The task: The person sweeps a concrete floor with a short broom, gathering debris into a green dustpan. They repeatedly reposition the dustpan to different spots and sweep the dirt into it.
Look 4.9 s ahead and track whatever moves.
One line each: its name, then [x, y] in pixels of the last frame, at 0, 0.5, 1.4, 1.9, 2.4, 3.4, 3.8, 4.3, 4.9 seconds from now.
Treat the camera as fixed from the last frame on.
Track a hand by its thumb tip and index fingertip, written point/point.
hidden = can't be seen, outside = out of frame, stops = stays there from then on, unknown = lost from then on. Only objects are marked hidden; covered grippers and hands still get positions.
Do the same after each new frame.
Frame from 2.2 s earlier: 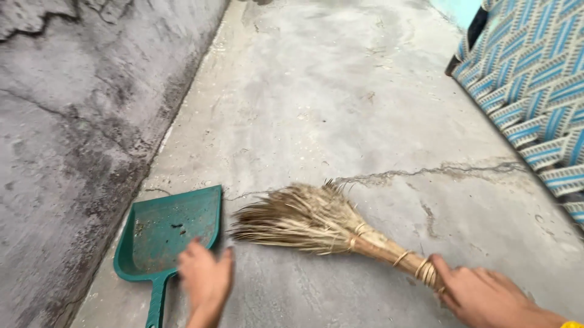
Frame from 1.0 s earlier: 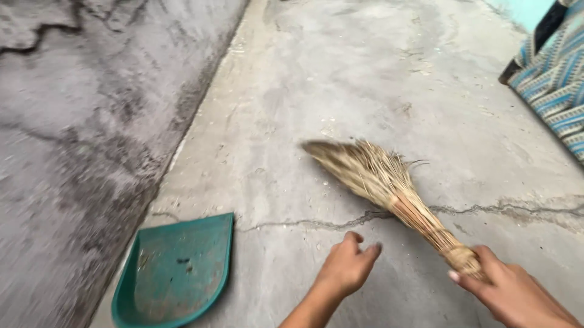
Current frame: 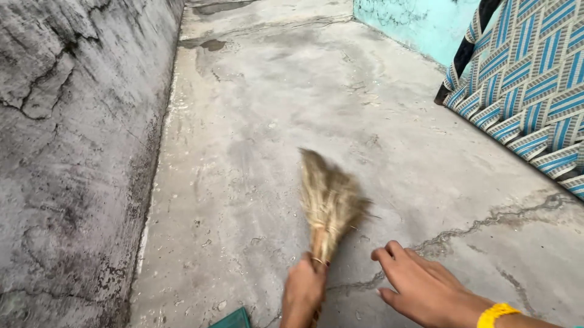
short straw broom: [326, 230] [391, 206] [426, 183] [431, 169] [498, 191] [367, 196] [352, 199] [319, 246] [339, 260]
left hand: [326, 263]/[318, 263] [371, 276]/[349, 233] [434, 237]/[406, 236] [419, 231]/[393, 226] [448, 241]/[439, 226] [375, 233]/[369, 240] [356, 255]/[342, 248] [301, 298]/[289, 308] [313, 308]/[294, 303]
right hand: [380, 293]/[380, 259] [365, 232]/[352, 246] [445, 234]/[440, 241] [442, 218]/[428, 231] [441, 212]/[441, 220] [386, 236]/[388, 235] [367, 278]/[356, 259] [357, 315]/[353, 285] [348, 310]/[351, 298]

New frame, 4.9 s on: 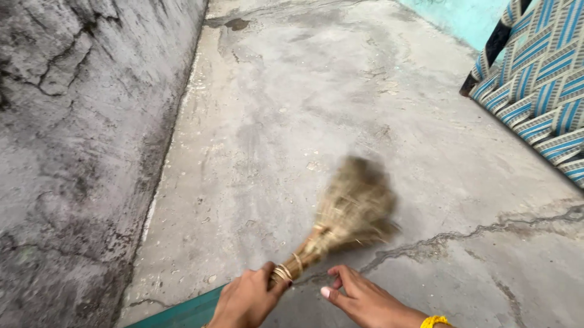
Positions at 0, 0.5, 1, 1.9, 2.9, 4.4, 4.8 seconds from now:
short straw broom: [322, 241] [377, 228] [427, 231] [506, 261] [482, 208] [500, 208] [425, 188]
left hand: [289, 282]/[275, 277] [331, 278]/[318, 266] [382, 298]/[374, 262] [414, 286]/[426, 255] [420, 262]/[405, 236] [419, 259]/[397, 245] [418, 264]/[391, 251]
right hand: [324, 289]/[333, 278] [348, 248]/[336, 267] [385, 247]/[383, 254] [439, 249]/[440, 251] [450, 224]/[443, 227] [421, 230]/[420, 236] [395, 228]/[394, 234]

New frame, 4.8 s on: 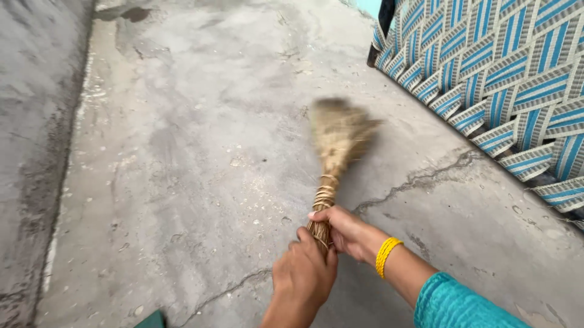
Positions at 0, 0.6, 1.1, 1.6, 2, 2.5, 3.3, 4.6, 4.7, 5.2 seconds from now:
short straw broom: [332, 170] [330, 202] [353, 185] [367, 151] [369, 123] [269, 166] [233, 219] [187, 246] [200, 249] [178, 260]
left hand: [332, 249]/[306, 241] [298, 307]/[275, 274] [306, 274]/[282, 244] [330, 226]/[319, 212] [354, 218]/[345, 209] [288, 222]/[292, 228] [231, 284]/[218, 295] [172, 321]/[158, 325] outside outside
right hand: [310, 216]/[310, 222] [289, 259]/[283, 264] [311, 225]/[307, 229] [339, 199]/[327, 201] [356, 169]/[350, 174] [301, 220]/[297, 226] [284, 280]/[283, 277] [170, 273]/[178, 289] [180, 274]/[183, 289] [182, 279]/[185, 288]

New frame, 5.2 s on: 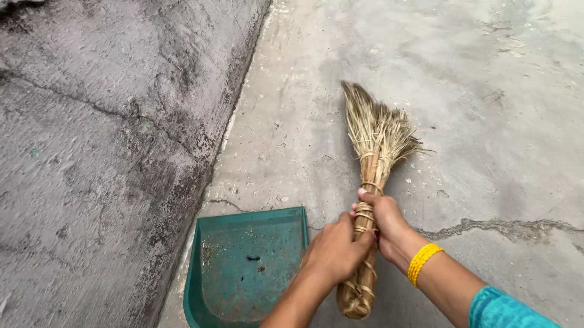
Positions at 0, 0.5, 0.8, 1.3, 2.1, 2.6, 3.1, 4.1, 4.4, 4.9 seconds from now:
short straw broom: [374, 173] [357, 186] [351, 185] [368, 175] [342, 234] [423, 151] [440, 197] [532, 145] [482, 203] [515, 244]
green plastic dustpan: [246, 269] [246, 269] [246, 269] [262, 251] [274, 91] [257, 138] [259, 155] [260, 177] stops
left hand: [372, 233]/[349, 228] [336, 266]/[315, 266] outside/[259, 316] [245, 320]/[238, 314] [272, 147]/[256, 151] [255, 190]/[243, 196] [259, 199]/[246, 206] [313, 205]/[277, 191] [460, 208]/[413, 169] [437, 215]/[397, 195]
right hand: [361, 191]/[359, 200] [352, 208]/[357, 210] [346, 205]/[347, 210] [361, 198]/[366, 200] [391, 275]/[383, 245] [441, 186]/[454, 188] [483, 237]/[489, 219] [552, 196]/[567, 192] [533, 239]/[536, 231] outside

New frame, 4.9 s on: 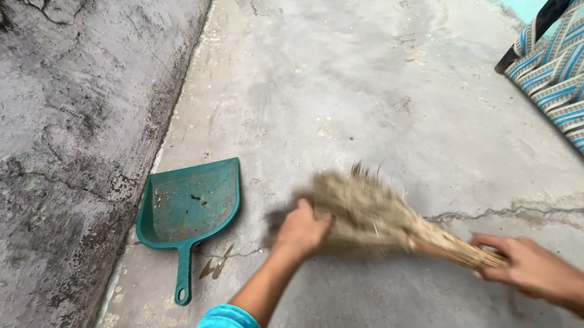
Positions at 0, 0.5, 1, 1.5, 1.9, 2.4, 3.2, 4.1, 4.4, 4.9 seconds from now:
short straw broom: [415, 234] [414, 182] [403, 215] [315, 155] [334, 188] [406, 202] [362, 174] [497, 207] [485, 214] [488, 192]
left hand: [331, 220]/[303, 206] [392, 254]/[376, 246] [336, 264]/[316, 255] [288, 212]/[269, 224] [285, 248]/[263, 242] [336, 257]/[316, 249] [325, 241]/[305, 246] [383, 258]/[373, 238] [401, 294]/[386, 235] [378, 255]/[386, 220]
right hand: [472, 268]/[473, 254] [413, 219]/[406, 227] [388, 233]/[384, 240] [371, 240]/[371, 247] [370, 242]/[366, 250] [385, 219]/[373, 233] [362, 225]/[360, 234] [423, 217]/[435, 225] [411, 230]/[411, 238] [406, 223]/[397, 223]

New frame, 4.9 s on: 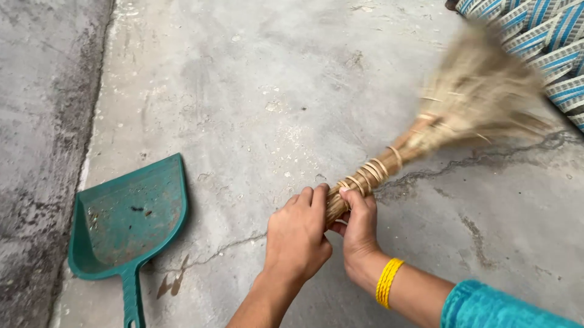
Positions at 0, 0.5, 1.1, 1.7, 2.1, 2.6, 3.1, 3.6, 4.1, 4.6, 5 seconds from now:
short straw broom: [420, 138] [456, 173] [465, 136] [450, 119] [407, 55] [330, 27] [387, 32] [397, 13] [387, 28] [332, 28] [387, 26]
left hand: [317, 231]/[320, 191] [321, 221]/[339, 188] [347, 189]/[335, 166] [349, 158]/[331, 141] [355, 104]/[335, 101] [325, 84]/[307, 99] [320, 79]/[324, 79] [329, 61]/[322, 62] [345, 64]/[339, 77] [340, 101]/[338, 103] [363, 94]/[365, 93]
right hand: [343, 189]/[336, 191] [367, 190]/[355, 195] [377, 160]/[365, 166] [364, 142]/[350, 161] [414, 105]/[409, 120] [365, 82]/[370, 95] [353, 80]/[366, 87] [370, 42]/[377, 45] [369, 62]/[375, 64] [337, 78]/[351, 62] [368, 85]/[370, 89]

